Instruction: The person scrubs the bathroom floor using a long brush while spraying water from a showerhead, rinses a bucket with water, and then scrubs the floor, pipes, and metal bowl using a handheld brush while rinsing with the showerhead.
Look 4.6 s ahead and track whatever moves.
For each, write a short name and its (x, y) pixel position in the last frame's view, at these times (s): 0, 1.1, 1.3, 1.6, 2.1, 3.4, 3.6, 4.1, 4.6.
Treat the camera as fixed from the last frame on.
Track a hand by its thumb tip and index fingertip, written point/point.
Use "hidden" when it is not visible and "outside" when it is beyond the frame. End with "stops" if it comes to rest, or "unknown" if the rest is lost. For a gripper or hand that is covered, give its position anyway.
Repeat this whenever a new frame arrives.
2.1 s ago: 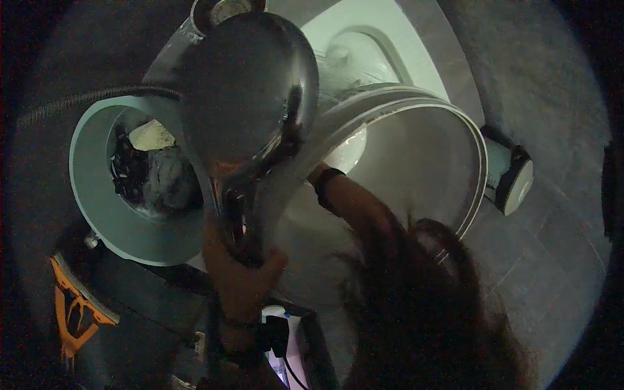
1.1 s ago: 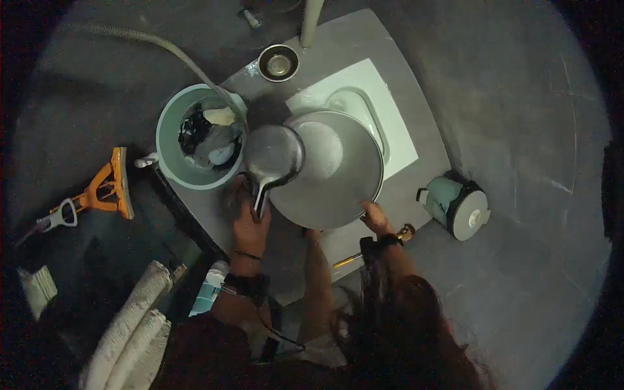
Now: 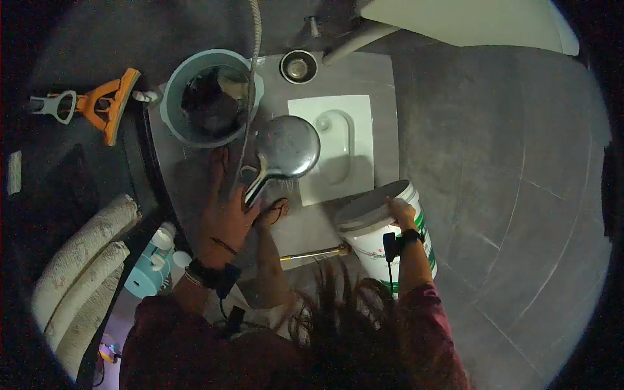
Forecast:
chrome showerhead: (285, 153) (234, 121) (224, 98) (319, 60) (362, 49) (383, 122) (381, 146) (350, 236) (350, 252)
white plastic bucket: (386, 237) (379, 207) (369, 209) (331, 203) (279, 213) (236, 241) (228, 249) (226, 253) (226, 253)
left hand: (252, 199)/(242, 168) (228, 185)/(212, 173) (221, 160)/(205, 150) (288, 106)/(282, 95) (319, 60)/(319, 55) (333, 114)/(340, 109) (340, 143)/(349, 138) (333, 212)/(346, 209) (322, 211)/(338, 210)
right hand: (385, 197)/(393, 206) (418, 242)/(408, 242) (407, 265)/(396, 259) (362, 267)/(358, 266) (262, 247)/(256, 248) (205, 218)/(206, 223) (201, 240)/(198, 245) (297, 251)/(292, 239) (341, 241)/(336, 238)

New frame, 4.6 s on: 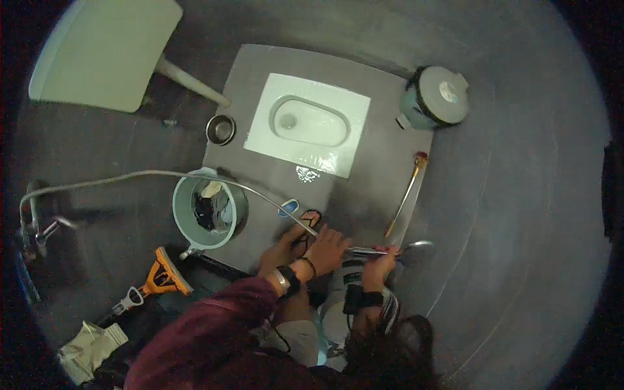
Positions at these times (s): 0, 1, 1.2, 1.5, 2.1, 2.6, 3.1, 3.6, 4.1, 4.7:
chrome showerhead: (403, 248) (325, 22) (321, 20) (299, 29) (276, 82) (241, 176) (245, 187) (253, 209) (220, 194) (131, 254)
left hand: (341, 249)/(351, 236) (215, 157)/(216, 154) (215, 157)/(215, 156) (245, 162)/(248, 164) (300, 175)/(285, 166) (279, 181)/(263, 193) (275, 200)/(266, 207) (263, 207)/(270, 213) (246, 208)/(243, 213) (184, 281)/(181, 287)
right hand: (392, 243)/(385, 245) (311, 38)/(311, 42) (304, 36)/(307, 36) (295, 46)/(299, 48) (279, 104)/(284, 102) (262, 187)/(258, 186) (291, 197)/(286, 197) (296, 183)/(292, 182) (191, 110)/(178, 121) unknown

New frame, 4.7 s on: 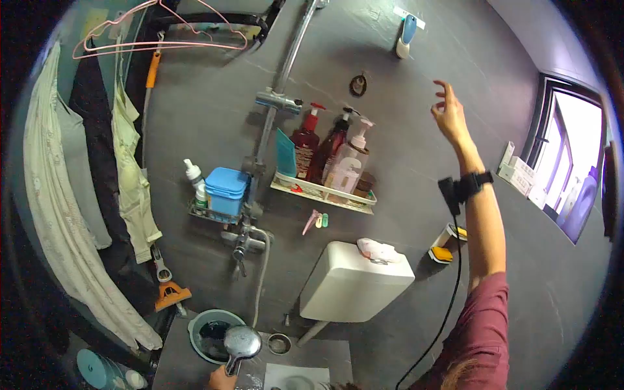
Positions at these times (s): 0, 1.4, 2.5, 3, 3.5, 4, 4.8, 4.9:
chrome showerhead: (241, 344) (249, 312) (320, 370) (309, 361) (311, 361) (307, 370) (315, 371) (316, 370)
white and blue long-handled scrub brush: (407, 35) (443, 97) (372, 343) (341, 345) (325, 341) (311, 339) (328, 340) (317, 339)
left hand: (236, 375)/(227, 370) (244, 341)/(234, 333) (312, 383)/(307, 381) (293, 365)/(292, 361) (294, 363)/(293, 358) (292, 371)/(292, 368) (298, 371)/(300, 366) (299, 370)/(302, 366)
right hand: (434, 101)/(437, 82) (448, 91)/(439, 81) (365, 346)/(363, 344) (342, 348)/(341, 349) (330, 342)/(328, 339) (312, 339)/(313, 339) (329, 341)/(331, 340) (319, 340)/(321, 340)

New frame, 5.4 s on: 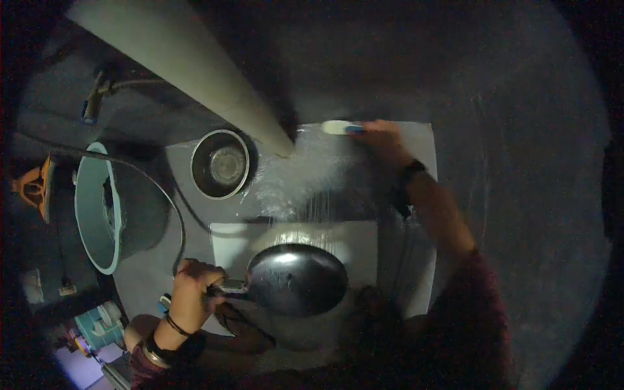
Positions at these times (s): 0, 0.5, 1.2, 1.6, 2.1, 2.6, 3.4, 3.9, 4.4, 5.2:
chrome showerhead: (289, 281) (291, 258) (271, 229) (311, 244) (273, 222) (264, 228) (255, 220) (263, 216) (233, 229) (171, 212)
white and blue long-handled scrub brush: (344, 128) (398, 134) (418, 169) (416, 130) (414, 126) (403, 132) (423, 122) (434, 161) (419, 141) (352, 140)
left hand: (224, 297)/(220, 283) (230, 269)/(228, 260) (244, 247)/(234, 248) (276, 246)/(271, 246) (254, 237)/(243, 239) (253, 230)/(249, 227) (248, 227)/(238, 226) (258, 230)/(252, 225) (190, 245)/(183, 238) (150, 255)/(137, 253)
right hand: (354, 132)/(359, 132) (399, 138)/(410, 144) (406, 176)/(414, 179) (404, 135)/(413, 142) (403, 128)/(407, 136) (400, 142)/(408, 143) (422, 131)/(419, 134) (428, 180)/(436, 183) (401, 152)/(404, 158) (359, 152)/(373, 154)

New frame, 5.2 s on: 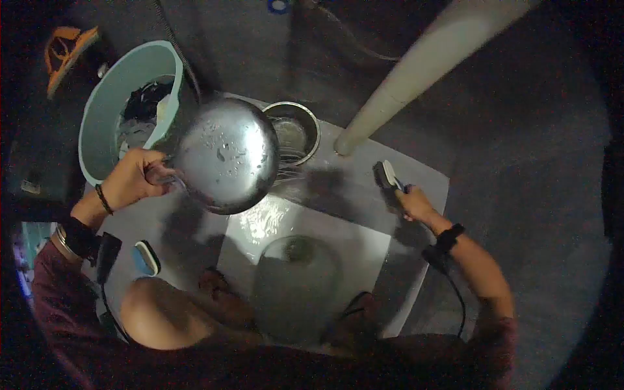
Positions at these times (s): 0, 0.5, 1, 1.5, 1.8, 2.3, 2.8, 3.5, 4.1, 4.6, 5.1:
chrome showerhead: (220, 157) (199, 204) (232, 189) (190, 179) (169, 187) (183, 182) (188, 182) (212, 175) (198, 194) (182, 187) (184, 179)
white and blue long-handled scrub brush: (392, 178) (339, 176) (359, 165) (320, 162) (286, 142) (345, 172) (373, 178) (276, 123) (265, 108) (361, 182) (429, 196)
metal bowl: (290, 134) (290, 134) (290, 134) (290, 134) (249, 120) (238, 118) (238, 118) (238, 118) (235, 120) (323, 191) (391, 208)
left hand: (166, 189)/(152, 178) (161, 218)/(150, 209) (202, 214)/(192, 211) (177, 216)/(169, 214) (169, 223)/(165, 218) (180, 220)/(168, 220) (181, 223)/(170, 222) (191, 214)/(176, 217) (176, 231)/(167, 229) (174, 223)/(169, 222) (168, 222)/(155, 226)
right hand: (395, 191)/(402, 197) (334, 186)/(342, 184) (355, 179)/(361, 179) (312, 177)/(325, 173) (284, 155)/(294, 159) (342, 186)/(351, 188) (368, 188)/(382, 192) (274, 135)/(284, 133) (263, 125)/(275, 117) (354, 201)/(363, 190) (417, 213)/(422, 205)

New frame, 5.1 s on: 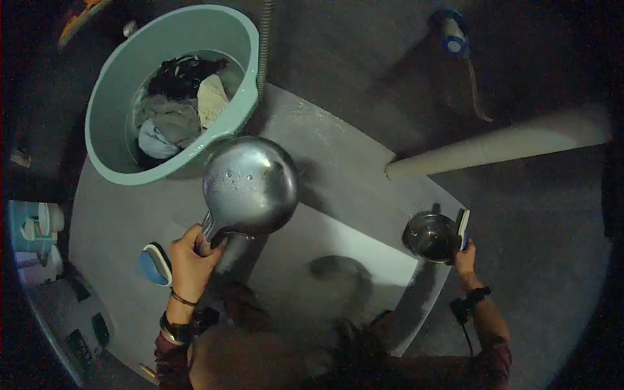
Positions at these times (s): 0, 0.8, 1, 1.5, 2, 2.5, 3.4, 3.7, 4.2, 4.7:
chrome showerhead: (247, 190) (164, 118) (165, 110) (168, 112) (172, 109) (169, 105) (166, 104) stops
white and blue long-handled scrub brush: (463, 230) (471, 244) (461, 253) (382, 212) (334, 139) (315, 124) (298, 104) (326, 124) (301, 102) (309, 103)
left hand: (220, 241)/(202, 246) (148, 160)/(135, 144) (147, 160)/(136, 143) (153, 161)/(138, 142) (152, 161)/(140, 143) (152, 153)/(142, 134) (151, 153)/(138, 134) (147, 157)/(135, 138) (144, 159)/(133, 140) (143, 157)/(130, 133)
right hand: (452, 244)/(455, 236) (460, 253)/(463, 250) (449, 257)/(450, 259) (382, 225)/(395, 216) (337, 153)/(341, 138) (325, 140)/(321, 122) (315, 119)/(300, 102) (339, 140)/(327, 121) (312, 119)/(303, 100) (324, 115)/(315, 98)

